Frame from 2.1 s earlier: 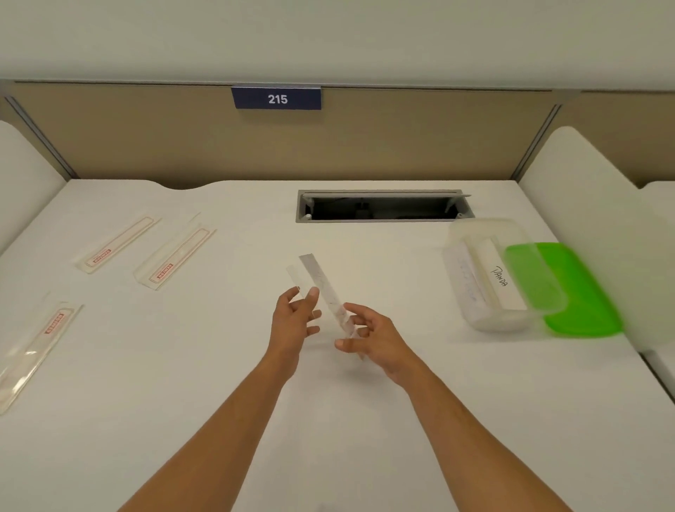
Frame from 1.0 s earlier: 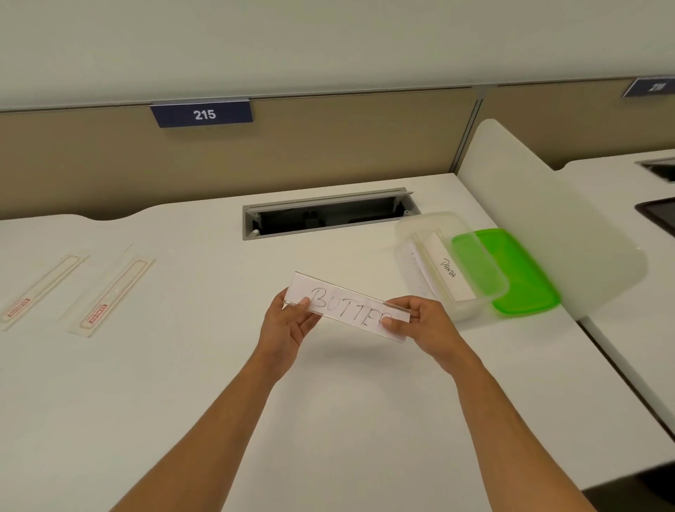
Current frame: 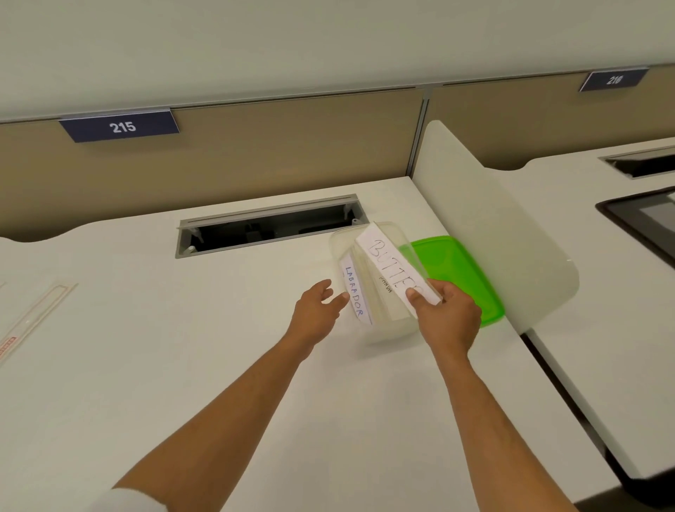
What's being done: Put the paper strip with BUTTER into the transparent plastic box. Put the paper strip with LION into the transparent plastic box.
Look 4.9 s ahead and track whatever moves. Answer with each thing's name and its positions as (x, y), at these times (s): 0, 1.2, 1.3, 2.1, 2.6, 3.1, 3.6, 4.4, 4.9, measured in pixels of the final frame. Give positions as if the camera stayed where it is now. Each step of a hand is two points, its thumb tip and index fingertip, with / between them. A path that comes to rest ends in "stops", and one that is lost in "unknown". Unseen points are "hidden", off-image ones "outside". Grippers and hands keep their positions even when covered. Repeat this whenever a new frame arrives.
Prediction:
left hand: (347, 291)/(327, 278) (358, 303)/(336, 290) (359, 298)/(336, 288) (214, 347)/(200, 340) (93, 411)/(81, 403) outside outside outside outside
right hand: (411, 288)/(425, 282) (404, 295)/(410, 292) (402, 290)/(409, 287) (248, 322)/(254, 306) (143, 373)/(154, 344) (68, 409)/(95, 367) (56, 406)/(91, 359) (59, 405)/(91, 359) (48, 414)/(88, 377)

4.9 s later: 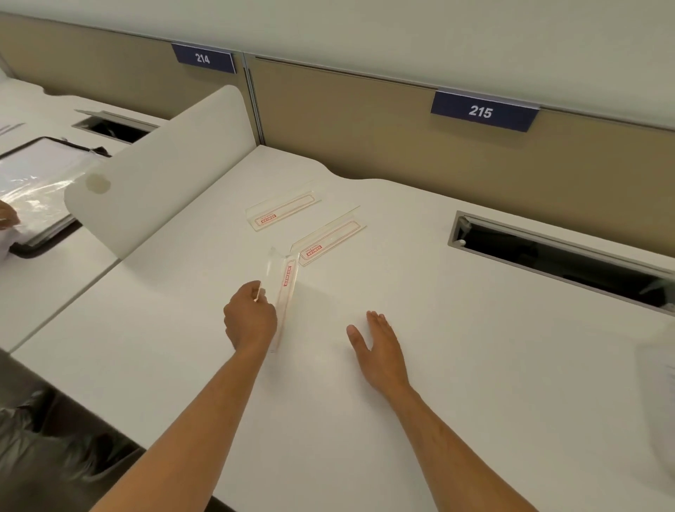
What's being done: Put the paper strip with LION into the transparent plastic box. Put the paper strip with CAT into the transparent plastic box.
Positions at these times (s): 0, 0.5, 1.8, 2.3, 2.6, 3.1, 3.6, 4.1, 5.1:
paper strip labelled LION: (277, 299) (343, 309) (501, 366) (555, 385) (611, 401) outside outside outside outside
left hand: (256, 295)/(256, 285) (334, 321)/(329, 310) (459, 357)/(453, 326) (511, 362)/(515, 339) (569, 373)/(566, 345) outside/(673, 389) outside outside (557, 382)/(547, 362)
right hand: (351, 328)/(369, 313) (367, 342)/(357, 344) (562, 413)/(567, 379) (634, 432)/(639, 414) outside outside outside outside (605, 365)/(616, 350)

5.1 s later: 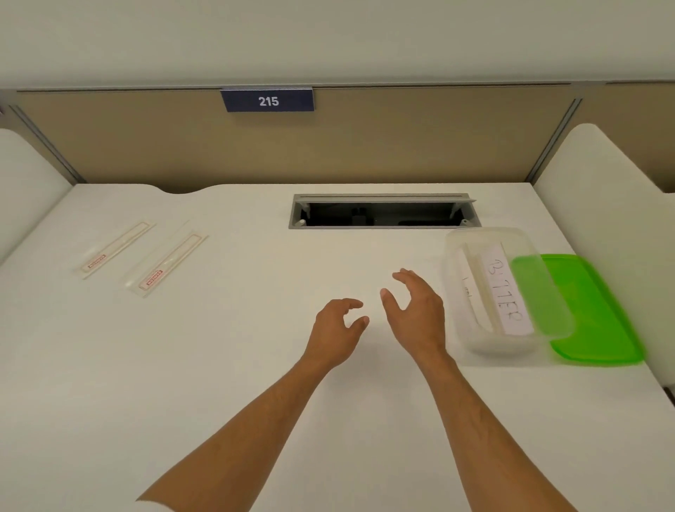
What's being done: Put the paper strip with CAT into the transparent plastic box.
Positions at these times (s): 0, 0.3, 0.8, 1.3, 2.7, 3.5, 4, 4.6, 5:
paper strip labelled CAT: (169, 262) (169, 262) (169, 262) (169, 262) (247, 271) (319, 288) (337, 311) (413, 319) (460, 316)
left hand: (365, 316)/(360, 302) (291, 314)/(289, 302) (204, 305)/(199, 289) (138, 280)/(125, 266) (223, 312)/(230, 311) (293, 326)/(300, 331) (296, 279)/(307, 290) (372, 295)/(377, 288) (420, 283)/(427, 271)
right hand: (384, 289)/(393, 274) (319, 296)/(337, 275) (265, 311)/(292, 287) (256, 318)/(283, 295) (257, 287)/(276, 293) (299, 319)/(327, 303) (357, 354)/(370, 321) (442, 371)/(455, 327) (499, 365)/(507, 336)

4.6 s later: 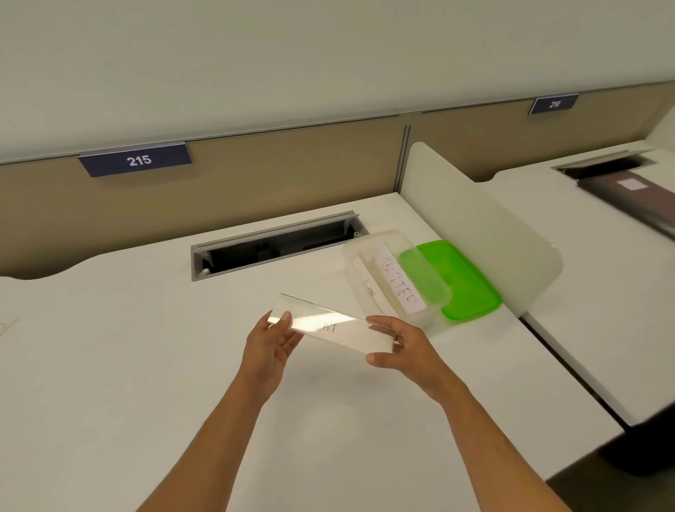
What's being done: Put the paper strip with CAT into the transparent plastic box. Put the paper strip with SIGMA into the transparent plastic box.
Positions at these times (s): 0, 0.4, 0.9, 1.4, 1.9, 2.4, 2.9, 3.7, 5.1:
paper strip labelled CAT: (332, 326) (369, 311) (409, 273) (387, 272) (374, 283) stops
left hand: (290, 316)/(294, 309) (328, 293)/(332, 281) (366, 281)/(347, 274) (372, 296)/(356, 288) (372, 294)/(358, 288) (322, 319)/(315, 313) (205, 363)/(192, 355) (59, 404)/(36, 397) outside
right hand: (365, 361)/(366, 321) (407, 340)/(407, 314) (427, 300)/(437, 283) (395, 286)/(406, 278) (388, 293)/(401, 297) (363, 274)/(372, 273) (237, 330)/(256, 298) (119, 385)/(147, 346) (92, 384)/(120, 344)

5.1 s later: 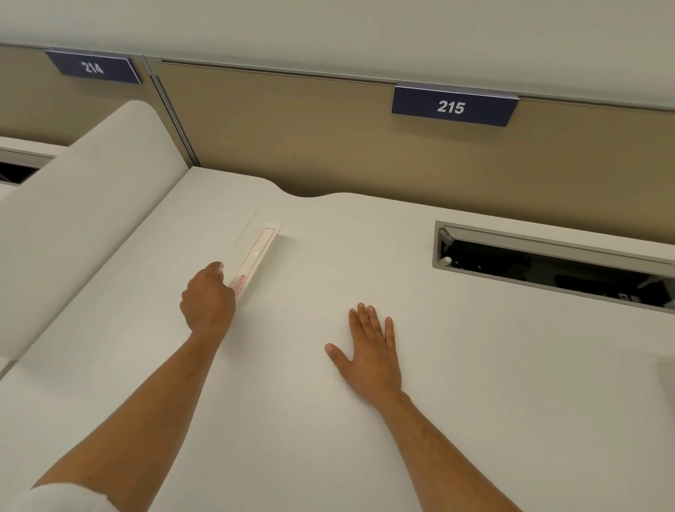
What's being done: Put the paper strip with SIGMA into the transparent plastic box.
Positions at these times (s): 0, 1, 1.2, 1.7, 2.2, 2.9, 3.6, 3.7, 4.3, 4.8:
paper strip labelled SIGMA: (249, 261) (395, 331) (417, 349) (474, 406) (529, 433) (623, 477) outside outside outside outside
left hand: (213, 287)/(218, 271) (382, 393)/(393, 384) (404, 408)/(417, 399) (463, 384)/(465, 379) (511, 429)/(499, 405) (590, 462)/(569, 426) outside outside outside outside
right hand: (331, 342)/(355, 307) (389, 414)/(391, 384) (404, 447)/(414, 403) outside/(507, 444) outside/(628, 466) outside outside outside outside outside

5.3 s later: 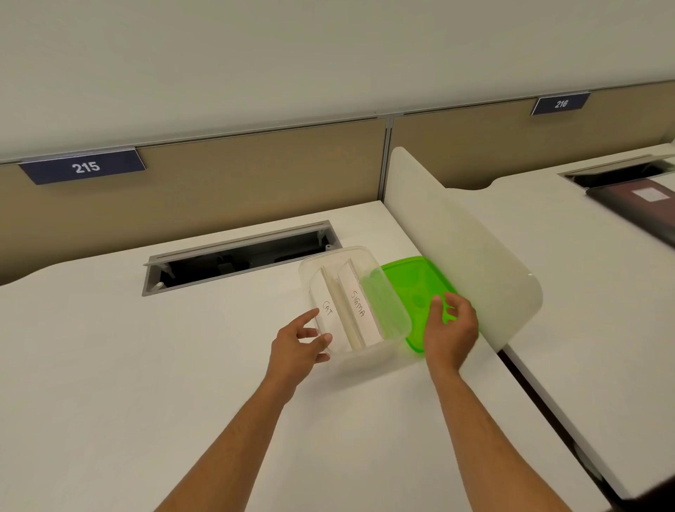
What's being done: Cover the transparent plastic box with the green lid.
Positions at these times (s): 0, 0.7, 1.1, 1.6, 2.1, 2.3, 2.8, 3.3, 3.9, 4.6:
green plastic lid: (420, 302) (420, 302) (422, 303) (419, 277) (364, 281) (359, 291) (356, 296) stops
left hand: (328, 335)/(316, 308) (329, 336)/(316, 307) (329, 336)/(315, 307) (329, 335)/(313, 305) (330, 334)/(312, 306) (330, 334)/(314, 307) (329, 323)/(315, 310) (327, 326)/(311, 308) (325, 329)/(312, 320) (326, 329)/(317, 329)
right hand: (439, 299)/(445, 298) (428, 339)/(469, 327) (451, 343)/(486, 323) (444, 301)/(447, 294) (374, 324)/(364, 301) (356, 344)/(349, 318) (337, 354)/(343, 326) (359, 324)/(368, 316) (408, 307)/(402, 317) (408, 309)/(402, 314)

